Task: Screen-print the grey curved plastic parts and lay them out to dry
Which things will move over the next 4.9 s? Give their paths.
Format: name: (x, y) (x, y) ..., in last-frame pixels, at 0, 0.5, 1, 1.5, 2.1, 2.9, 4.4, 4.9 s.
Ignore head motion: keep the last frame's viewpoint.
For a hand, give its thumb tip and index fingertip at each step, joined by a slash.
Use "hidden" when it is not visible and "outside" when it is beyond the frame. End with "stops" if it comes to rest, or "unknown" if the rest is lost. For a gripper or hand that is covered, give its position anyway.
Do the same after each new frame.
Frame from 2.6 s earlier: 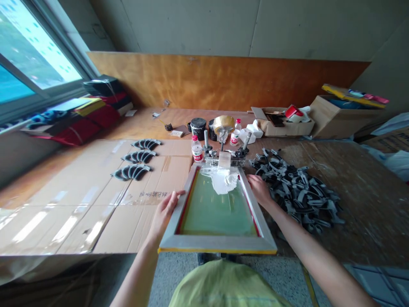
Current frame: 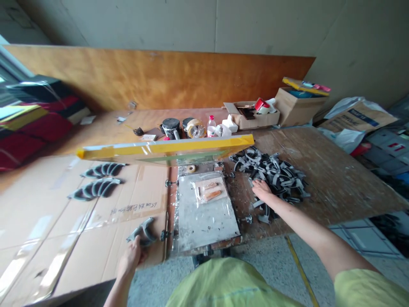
aluminium screen-printing frame with green mesh: (174, 154) (174, 154) (189, 204) (196, 210) (195, 211) (183, 152) (191, 151) (191, 151)
small ink squeegee: (199, 160) (199, 160) (199, 160) (200, 176) (202, 192) hidden hidden hidden
grey curved plastic part: (173, 211) (137, 234) stops
grey curved plastic part: hidden hidden hidden hidden hidden hidden (261, 186) (206, 191)

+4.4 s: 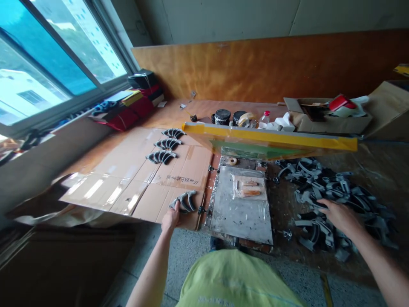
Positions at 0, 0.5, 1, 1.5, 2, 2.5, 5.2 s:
aluminium screen-printing frame with green mesh: (259, 143) (259, 143) (239, 199) (235, 201) (234, 202) (236, 203) (241, 189)
small ink squeegee: hidden hidden (248, 155) (245, 170) (246, 176) (248, 154) (248, 154)
grey curved plastic part: (319, 206) (246, 187) (211, 196) (174, 205) stops
right hand: (315, 206)/(313, 206) (249, 189)/(243, 186) (272, 174)/(267, 173) (247, 174)/(245, 174) (251, 181)/(247, 184) (250, 161)/(246, 146) (271, 169)/(269, 166)

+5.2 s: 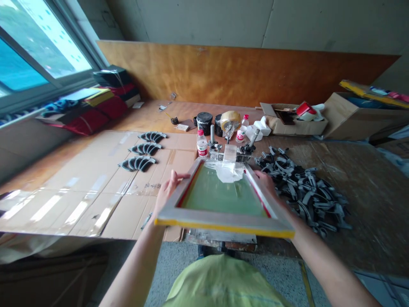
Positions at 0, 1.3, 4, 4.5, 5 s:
aluminium screen-printing frame with green mesh: (223, 194) (217, 208) (232, 149) stops
small ink squeegee: (230, 154) (224, 184) hidden hidden (229, 154)
grey curved plastic part: (174, 204) (174, 204) (176, 203) (158, 194) (142, 179)
grey curved plastic part: (166, 209) (166, 209) (167, 207) (150, 195) (135, 180)
grey curved plastic part: (159, 213) (159, 213) (159, 211) (142, 196) (128, 180)
grey curved plastic part: (153, 218) (153, 218) (149, 219) (129, 197) (118, 179)
grey curved plastic part: hidden (145, 225) (140, 229) (120, 203) (109, 182)
grey curved plastic part: hidden hidden (281, 190) (264, 188) (241, 185)
left hand: (179, 174)/(189, 178) (193, 198)/(192, 194) (172, 213)/(159, 217) (157, 202)/(148, 201) (140, 184)/(129, 181)
right hand: (252, 170)/(250, 167) (234, 186)/(228, 188) (283, 193)/(285, 193) unknown

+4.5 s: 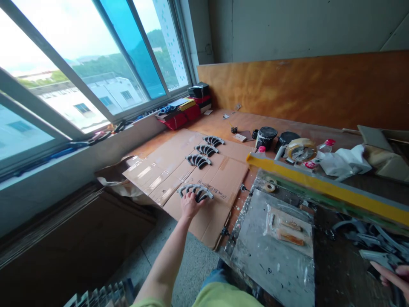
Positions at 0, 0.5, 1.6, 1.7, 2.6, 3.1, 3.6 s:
aluminium screen-printing frame with green mesh: (326, 194) (326, 194) (294, 254) (280, 253) (269, 242) (272, 245) (325, 208)
small ink squeegee: hidden (298, 186) (298, 186) (298, 186) (298, 238) (301, 217) (320, 190)
grey curved plastic part: (207, 194) (198, 175) (200, 178) stops
grey curved plastic part: (201, 192) (193, 173) (196, 177) stops
grey curved plastic part: (195, 189) (189, 171) (192, 176) stops
grey curved plastic part: (189, 188) (184, 169) (188, 175) stops
grey curved plastic part: (182, 190) (179, 170) (184, 174) stops
grey curved plastic part: (341, 249) (289, 211) hidden hidden hidden hidden (224, 226)
left hand: (204, 200)/(197, 196) (195, 178)/(189, 173) (241, 196)/(244, 200) (241, 213)/(239, 205) (240, 217)/(238, 210) (241, 218)/(238, 208) (245, 169)/(252, 174)

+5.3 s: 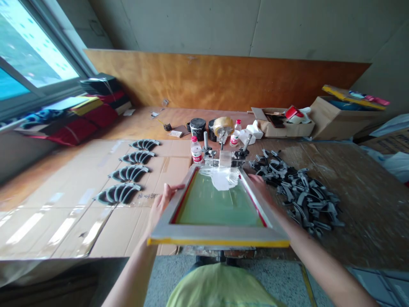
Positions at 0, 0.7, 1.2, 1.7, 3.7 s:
aluminium screen-printing frame with green mesh: (219, 205) (215, 212) (216, 213) (221, 186) (218, 204)
small ink squeegee: (225, 159) (226, 196) (226, 192) (225, 159) (225, 159)
left hand: (171, 186)/(184, 189) (188, 209)/(187, 203) (188, 209)/(186, 203) (169, 173)/(182, 175) (172, 190)/(183, 191)
right hand: (247, 186)/(248, 179) (237, 195)/(231, 200) (229, 193)/(226, 194) (246, 166)/(247, 167) (248, 181)/(241, 174)

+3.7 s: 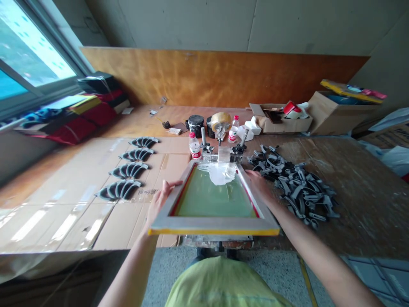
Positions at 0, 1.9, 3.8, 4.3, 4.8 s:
aluminium screen-printing frame with green mesh: (215, 196) (221, 148) (216, 195) (214, 205) (214, 206)
small ink squeegee: (224, 155) (224, 155) (224, 155) (220, 174) (220, 185)
grey curved plastic part: hidden (226, 187) (143, 226) stops
left hand: (170, 183)/(181, 185) (166, 152)/(178, 156) (170, 181)/(180, 181) (187, 204)/(186, 199) (187, 204)/(187, 200)
right hand: (245, 175)/(239, 169) (234, 186)/(233, 181) unknown

